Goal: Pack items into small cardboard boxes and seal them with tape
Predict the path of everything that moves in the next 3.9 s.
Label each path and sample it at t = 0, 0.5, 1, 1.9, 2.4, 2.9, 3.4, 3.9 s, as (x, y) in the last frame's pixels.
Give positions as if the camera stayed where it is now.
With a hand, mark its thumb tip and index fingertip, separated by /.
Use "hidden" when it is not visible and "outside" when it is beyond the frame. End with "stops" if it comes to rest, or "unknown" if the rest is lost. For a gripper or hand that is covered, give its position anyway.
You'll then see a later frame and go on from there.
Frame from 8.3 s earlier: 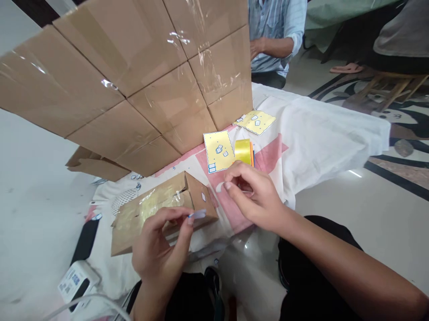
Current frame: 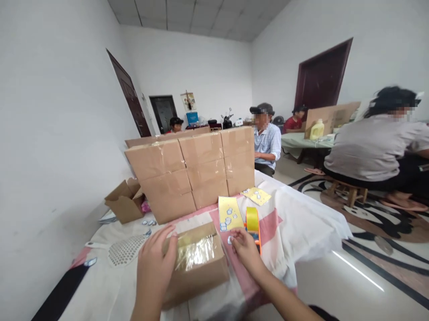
small taped cardboard box: (193, 261) (190, 262) (189, 260) hidden hidden (195, 258) (194, 258) (313, 204)
small blue-edged white sticker: (230, 240) (224, 244) (222, 247) (221, 250) hidden hidden hidden hidden
left hand: (175, 234)/(176, 228) (175, 238)/(170, 235) (176, 237)/(170, 235) unknown
right hand: (229, 237)/(231, 234) (225, 242)/(225, 243) (221, 244)/(224, 242) (224, 256)/(216, 252) (227, 269)/(217, 250) (213, 301)/(217, 225) (213, 303)/(218, 226) (315, 216)/(355, 205)

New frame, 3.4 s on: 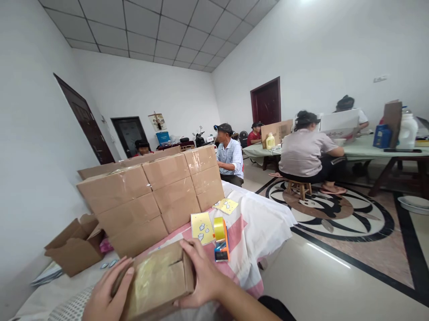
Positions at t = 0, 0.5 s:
small taped cardboard box: (158, 282) (260, 204)
left hand: (130, 270)/(131, 262) (173, 258)/(174, 259)
right hand: (178, 320)/(181, 242) (262, 213)/(285, 198)

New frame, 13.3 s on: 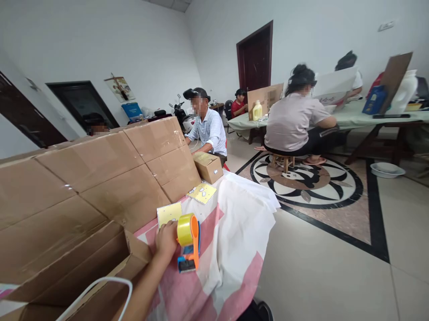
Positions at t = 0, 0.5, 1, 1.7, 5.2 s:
small white label: hidden hidden (149, 217) outside hidden
left hand: (177, 230)/(180, 227) (172, 229)/(176, 225) (147, 215)/(152, 212) outside unknown

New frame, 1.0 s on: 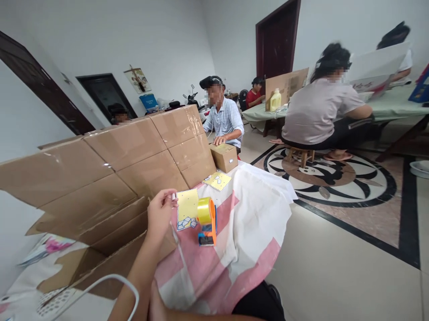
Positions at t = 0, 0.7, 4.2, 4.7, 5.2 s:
small white label: (174, 196) (98, 298) hidden hidden hidden
left hand: (173, 194)/(176, 192) (83, 305)/(94, 294) unknown
right hand: outside (145, 268)/(147, 265) (143, 229)/(148, 232) (141, 233)/(147, 234) (76, 224)/(84, 222)

